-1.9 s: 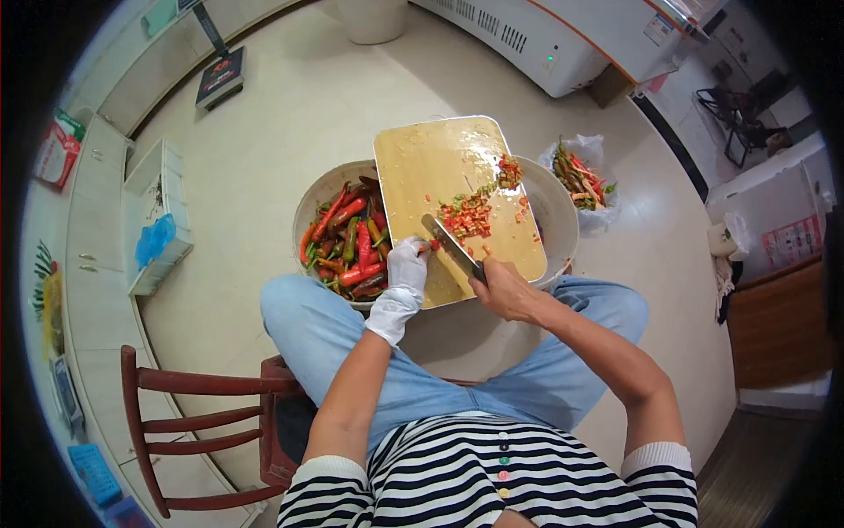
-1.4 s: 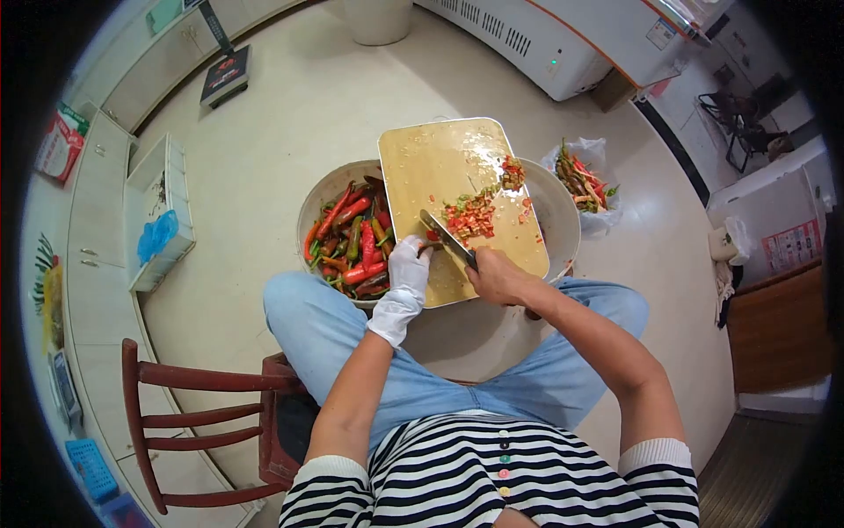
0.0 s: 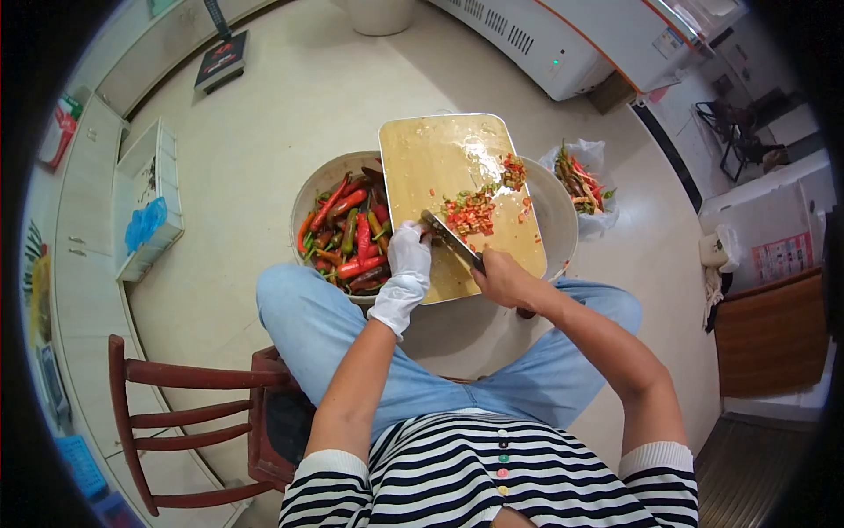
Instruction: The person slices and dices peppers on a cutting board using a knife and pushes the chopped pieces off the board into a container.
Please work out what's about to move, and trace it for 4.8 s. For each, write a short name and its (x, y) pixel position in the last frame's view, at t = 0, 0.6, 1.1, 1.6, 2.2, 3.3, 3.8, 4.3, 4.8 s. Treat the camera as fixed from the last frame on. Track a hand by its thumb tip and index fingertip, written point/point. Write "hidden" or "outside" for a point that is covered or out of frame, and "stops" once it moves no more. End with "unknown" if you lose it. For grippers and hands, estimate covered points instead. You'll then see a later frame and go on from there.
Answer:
kitchen cleaver with dark handle: (452, 242) (453, 244) (454, 242) (454, 240) (521, 240) (533, 216) (447, 186) (559, 208) (575, 261)
short pepper stub with stem: (427, 236) (428, 238) (428, 245) (393, 246) hidden hidden hidden hidden hidden
pile of chopped pepper pieces: (472, 211) (472, 211) (472, 211) (472, 211) (513, 190) (531, 194) (540, 222) (533, 233) (543, 249)
left hand: (428, 236)/(423, 234) (428, 244)/(422, 237) (431, 250)/(426, 244) (400, 247)/(394, 243) (410, 257)/(407, 245) (404, 259)/(402, 245) (402, 260)/(400, 245) (400, 258)/(399, 243) (404, 259)/(391, 225)
right hand: (473, 272)/(487, 269) (474, 277)/(491, 282) (471, 279)/(484, 278) (468, 277)/(482, 279) (526, 266)/(530, 275) (526, 239)/(529, 243) (449, 206)/(454, 218) (547, 216)/(543, 230) (564, 260)/(565, 265)

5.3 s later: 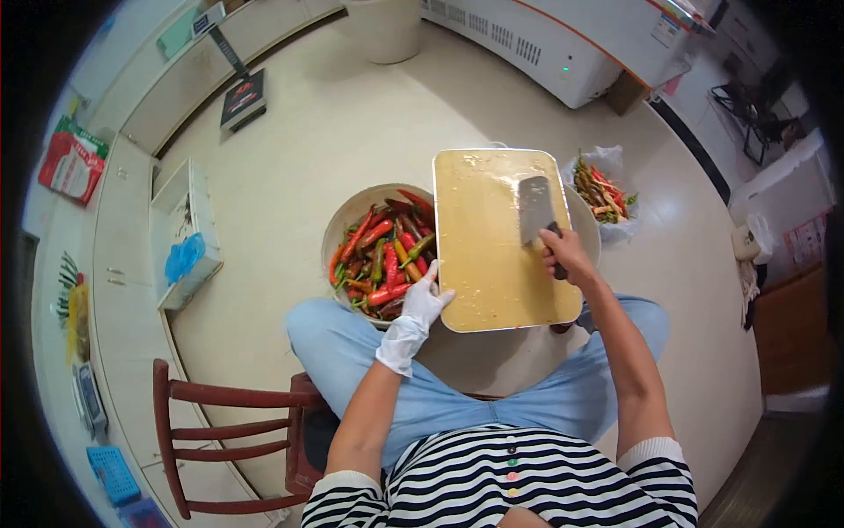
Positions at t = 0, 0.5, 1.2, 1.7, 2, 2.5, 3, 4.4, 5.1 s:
kitchen cleaver with dark handle: (539, 219) (560, 256) (563, 254) (565, 255) (565, 258) (560, 251) (536, 231) (511, 284) (596, 245)
long green-brown pepper: hidden hidden hidden (383, 212) (354, 207) (378, 243) (396, 255) (494, 238) (476, 237)
left hand: (451, 294)/(436, 260) (384, 240)/(385, 233) (426, 236)/(413, 241) (396, 213)/(388, 215) (356, 202)/(360, 201) (383, 242)/(388, 243) (391, 262)/(402, 270) (487, 265)/(497, 263) (480, 278)/(477, 270)
right hand: (542, 232)/(547, 242) (569, 283)/(576, 287) (570, 284)/(576, 289) (571, 285)/(575, 291) (572, 285)/(576, 291) (567, 285)/(574, 290) (543, 275)/(550, 275) (547, 307)/(556, 300) (596, 269)/(595, 276)

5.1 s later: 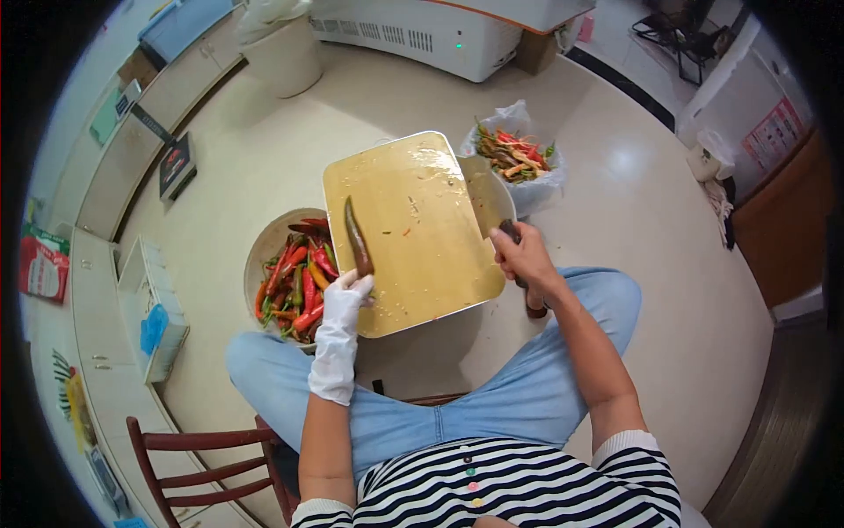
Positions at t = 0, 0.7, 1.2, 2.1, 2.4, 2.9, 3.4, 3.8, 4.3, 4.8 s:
kitchen cleaver with dark handle: (488, 206) (512, 220) (542, 233) (401, 269) (394, 290) (389, 292) (397, 259) (406, 235) (387, 290) (377, 318)
long green-brown pepper: (357, 239) (361, 256) (353, 255) (386, 245) (393, 249) (387, 250) (384, 259) (382, 276) (375, 266) (377, 265)
green-brown pepper slice: hidden hidden hidden hidden hidden hidden hidden (392, 238) (416, 233) (416, 233)
left hand: (370, 278)/(371, 271) (355, 297)/(359, 300) (351, 293)/(356, 295) (393, 276)/(399, 278) (387, 287)/(392, 277) (379, 288)/(384, 278) (379, 287)/(391, 286) (374, 308)/(390, 310) (381, 302)/(388, 301) (387, 320)/(392, 306)
right hand: (493, 232)/(500, 241) (528, 230)/(529, 256) (559, 244)/(569, 268) (446, 288)/(457, 279) (445, 292)/(449, 288) (442, 288)/(445, 285) (449, 261)/(445, 258) (454, 247)/(450, 242) (438, 300)/(440, 291) (436, 306)/(433, 304)

